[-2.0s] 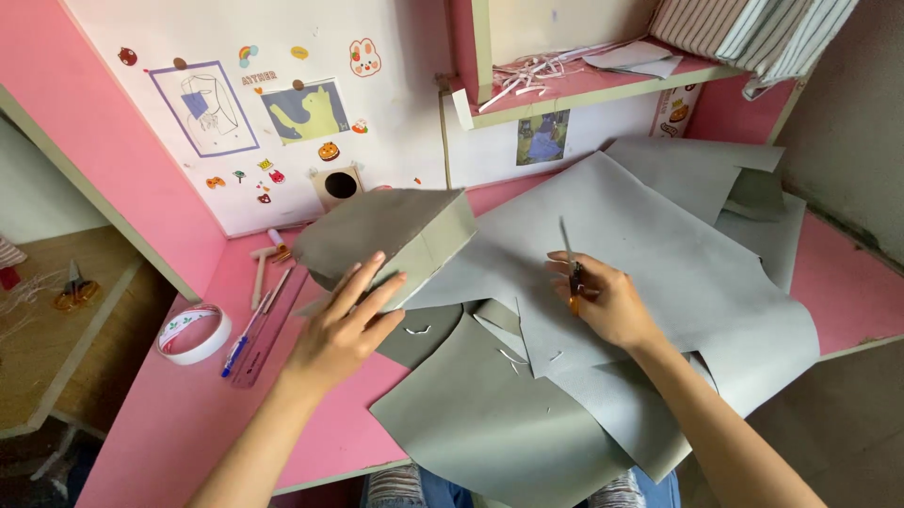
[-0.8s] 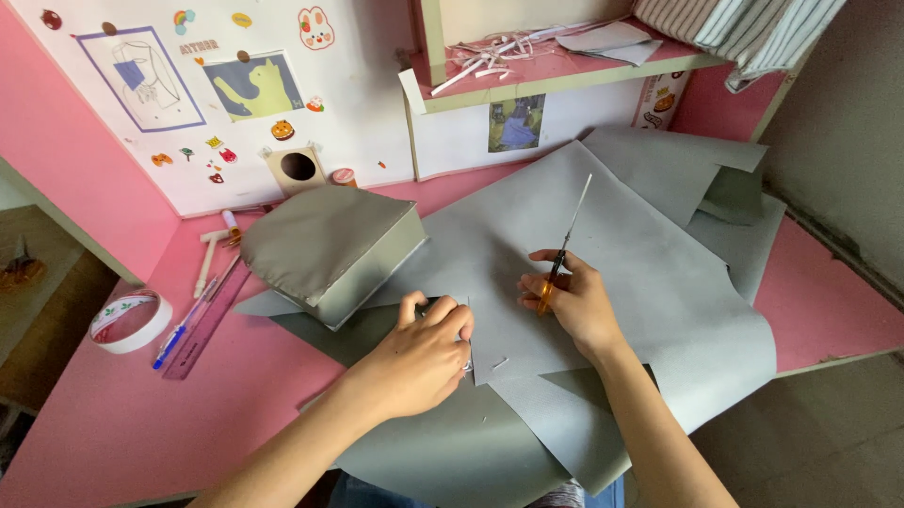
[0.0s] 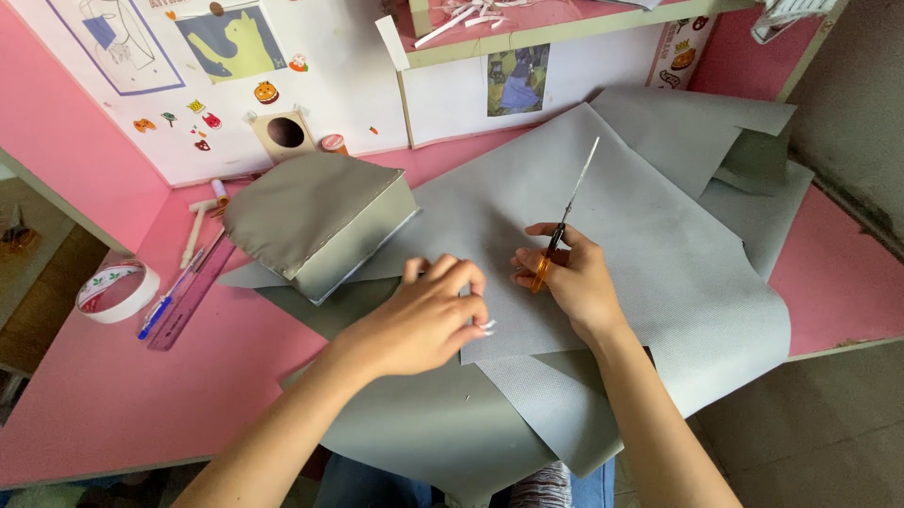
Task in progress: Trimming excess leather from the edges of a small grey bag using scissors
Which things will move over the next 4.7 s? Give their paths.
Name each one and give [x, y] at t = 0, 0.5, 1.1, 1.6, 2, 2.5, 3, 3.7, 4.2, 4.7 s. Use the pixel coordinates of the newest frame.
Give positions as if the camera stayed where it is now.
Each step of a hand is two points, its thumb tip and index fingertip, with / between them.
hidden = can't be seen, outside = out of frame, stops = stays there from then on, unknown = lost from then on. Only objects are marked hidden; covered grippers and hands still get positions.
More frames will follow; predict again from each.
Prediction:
small grey leather bag: [319, 222] [319, 222] [319, 222] [319, 222] [319, 222] [319, 222] [319, 222] [224, 191] [245, 182] [259, 173]
orange-handled scissors: [558, 233] [556, 235] [566, 238] [567, 235] [566, 232] [565, 228] [566, 229] [430, 197] [433, 189] [432, 184]
small white trimmed scraps: [487, 327] [456, 342] hidden hidden hidden hidden hidden hidden hidden hidden
left hand: [470, 333]/[465, 333] [445, 344]/[431, 344] outside outside outside [467, 244]/[468, 234] [497, 5]/outside [341, 218]/[359, 163] [327, 199]/[311, 144] [293, 219]/[280, 176]
right hand: [516, 252]/[525, 234] [515, 256]/[525, 239] [530, 253]/[539, 230] [530, 254]/[536, 233] [529, 250]/[534, 230] [526, 245]/[534, 224] [529, 244]/[535, 225] [392, 201]/[417, 192] [391, 211]/[406, 195] [388, 215]/[400, 200]

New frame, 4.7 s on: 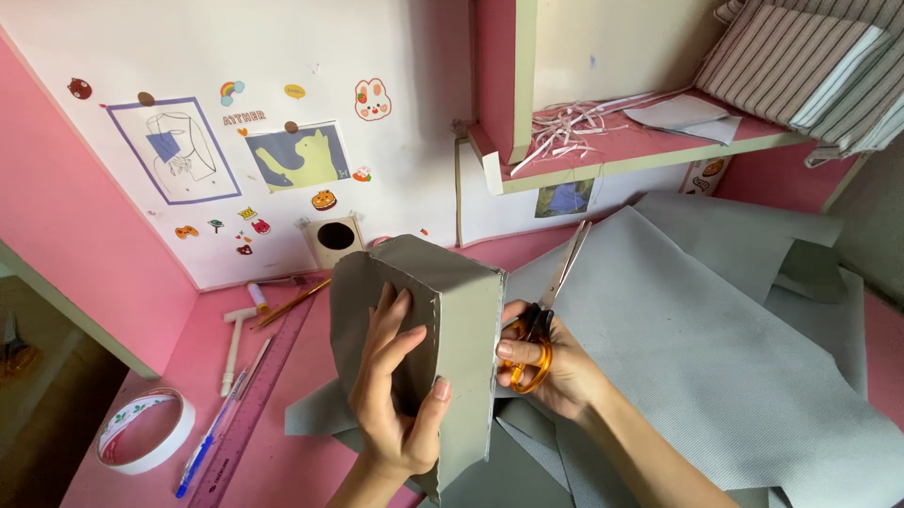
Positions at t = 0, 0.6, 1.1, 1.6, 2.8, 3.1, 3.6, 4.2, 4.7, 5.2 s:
small grey leather bag: [424, 346] [430, 344] [432, 349] [425, 343] [445, 348] [449, 336] [452, 323] [445, 312] [456, 322] [472, 385]
orange-handled scissors: [541, 313] [541, 321] [549, 344] [534, 370] [531, 365] [538, 353] [544, 347] [546, 350] [624, 315] [582, 331]
left hand: [440, 385]/[423, 335] [451, 412]/[424, 368] [451, 413]/[427, 364] [471, 396]/[437, 358] [416, 387]/[424, 389] [448, 373]/[428, 386] [469, 375]/[450, 377] [438, 352]/[441, 370] [385, 320]/[389, 322] [387, 329]/[417, 323]
right hand: [495, 348]/[500, 328] [507, 353]/[511, 316] [511, 357]/[515, 325] [507, 337]/[503, 326] [503, 366]/[513, 340] [511, 342]/[518, 326] [521, 317]/[527, 300] [513, 337]/[512, 313] [617, 261]/[584, 267] [531, 298]/[528, 293]

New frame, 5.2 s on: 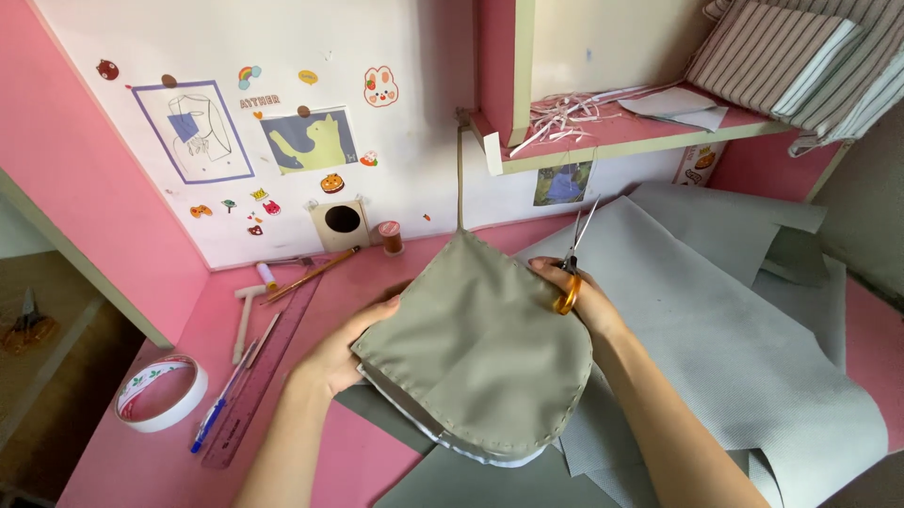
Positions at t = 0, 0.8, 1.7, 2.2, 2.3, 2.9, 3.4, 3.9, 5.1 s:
small grey leather bag: [473, 350] [451, 306] [481, 345] [487, 392] [489, 391] [526, 386] [534, 369] [451, 294] [465, 298]
orange-handled scissors: [571, 262] [567, 263] [577, 286] [625, 299] stops
left hand: [395, 292]/[422, 291] [365, 288]/[393, 310] [335, 295]/[394, 313] [347, 290]/[425, 304] [361, 292]/[436, 324] [437, 341]/[446, 282] [395, 352]/[426, 304] [355, 291]/[394, 262] [448, 349]/[413, 280]
right hand: [530, 266]/[527, 265] [553, 283]/[579, 269] [603, 288]/[594, 270] [520, 277]/[511, 309] [529, 270]/[516, 308] [577, 254]/[570, 289] [576, 257]/[552, 290] [516, 306]/[510, 280] [520, 340]/[520, 268]

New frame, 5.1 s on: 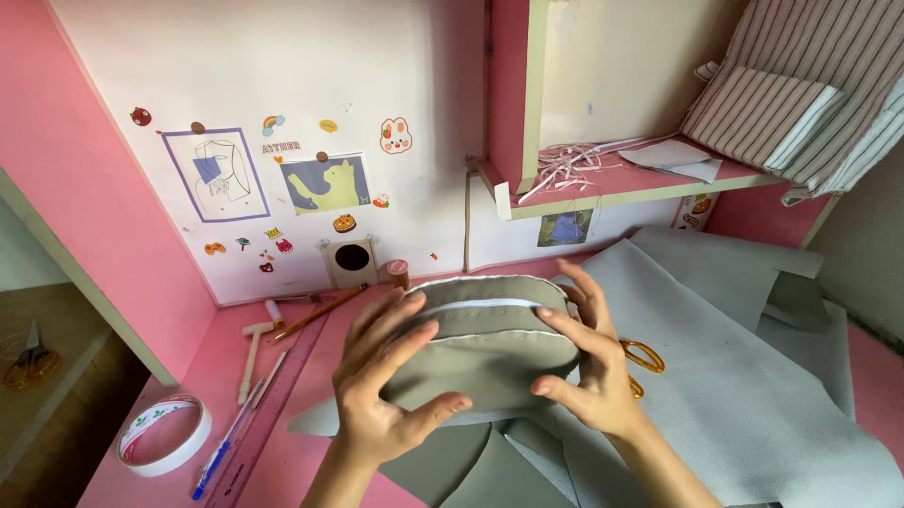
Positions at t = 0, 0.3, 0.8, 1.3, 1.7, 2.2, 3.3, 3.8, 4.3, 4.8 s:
small grey leather bag: [483, 346] [485, 349] [483, 351] [486, 356] [490, 358] [490, 349] [495, 367] [485, 363] [473, 347] [476, 337]
left hand: [467, 397]/[433, 328] [465, 360]/[453, 338] [470, 370]/[464, 336] [452, 348]/[459, 338] [478, 375]/[457, 356] [446, 346]/[451, 326] [471, 375]/[461, 342] [388, 327]/[418, 320] [395, 335]/[381, 297] [374, 330]/[384, 306]
right hand: [537, 388]/[534, 315] [544, 357]/[527, 341] [550, 373]/[540, 317] [554, 344]/[533, 337] [538, 371]/[527, 347] [559, 338]/[546, 323] [538, 379]/[542, 322] [570, 358]/[552, 320] [567, 321]/[561, 289] [578, 313]/[560, 312]

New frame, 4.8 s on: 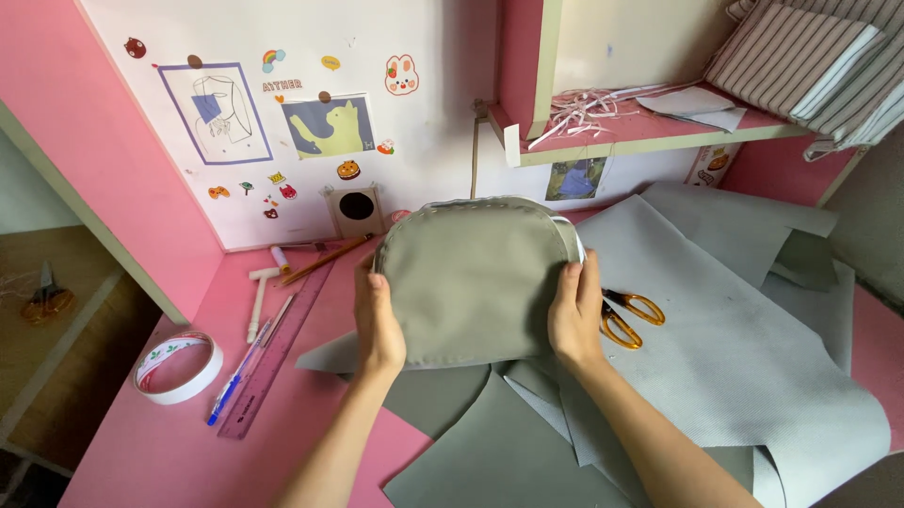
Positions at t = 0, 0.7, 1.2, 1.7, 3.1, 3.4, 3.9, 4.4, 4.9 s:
small grey leather bag: [476, 282] [477, 274] [490, 279] [482, 283] [432, 276] [459, 263] [490, 275] stops
left hand: [374, 270]/[385, 250] [368, 250]/[358, 232] [353, 270]/[366, 220] [423, 300]/[391, 225] [340, 280]/[343, 278] [375, 281]/[375, 287] [416, 280]/[406, 305] [405, 279]/[399, 300] [407, 275]/[411, 301]
right hand: [580, 262]/[562, 261] [565, 260]/[566, 209] [604, 267]/[600, 213] [583, 282]/[603, 207] [522, 300]/[500, 282] [556, 259]/[536, 257] [555, 254]/[558, 226] [579, 257]/[570, 235] [586, 253]/[577, 236]

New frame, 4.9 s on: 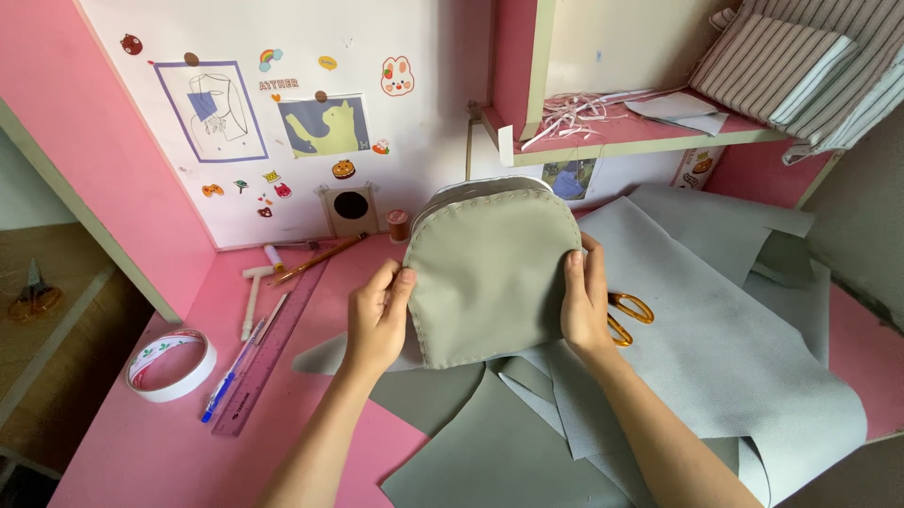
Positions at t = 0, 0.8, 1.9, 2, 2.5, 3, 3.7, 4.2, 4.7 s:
small grey leather bag: [492, 272] [501, 258] [454, 290] [452, 289] [473, 280] [486, 279] [516, 299] [514, 299] [499, 316]
left hand: [405, 272]/[408, 297] [415, 274]/[423, 278] [332, 266]/[352, 257] [354, 262]/[358, 258] [378, 273]/[384, 228] [371, 265]/[395, 232] [456, 337]/[446, 325] [498, 333]/[481, 319] [485, 398]/[474, 296]
right hand: [579, 251]/[570, 235] [595, 246]/[587, 242] [473, 374]/[478, 304] [480, 364]/[491, 276] [548, 292]/[540, 247] [625, 251]/[575, 219] [611, 241]/[556, 236] [545, 330]/[550, 226] [571, 311]/[543, 261]

